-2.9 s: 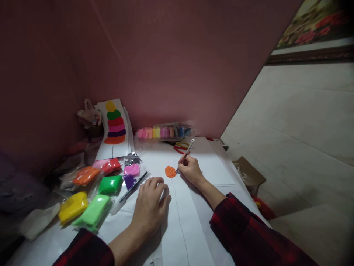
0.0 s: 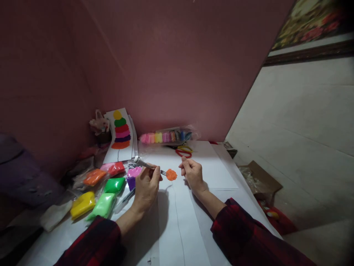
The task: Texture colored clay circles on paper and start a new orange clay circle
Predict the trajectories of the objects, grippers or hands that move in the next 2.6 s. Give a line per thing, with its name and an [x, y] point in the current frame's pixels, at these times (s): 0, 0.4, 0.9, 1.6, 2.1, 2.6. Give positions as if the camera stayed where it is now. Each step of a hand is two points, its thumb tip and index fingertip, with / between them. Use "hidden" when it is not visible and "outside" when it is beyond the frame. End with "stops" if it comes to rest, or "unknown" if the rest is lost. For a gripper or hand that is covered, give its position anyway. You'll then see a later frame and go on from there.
left hand: [160, 167]/[159, 174] [161, 163]/[164, 174] [160, 163]/[165, 175] [159, 164]/[161, 174] [155, 161]/[158, 170] [159, 161]/[161, 171]
right hand: [183, 156]/[180, 168] [177, 159]/[178, 172] [176, 160]/[178, 173] [176, 161]/[178, 177] stops

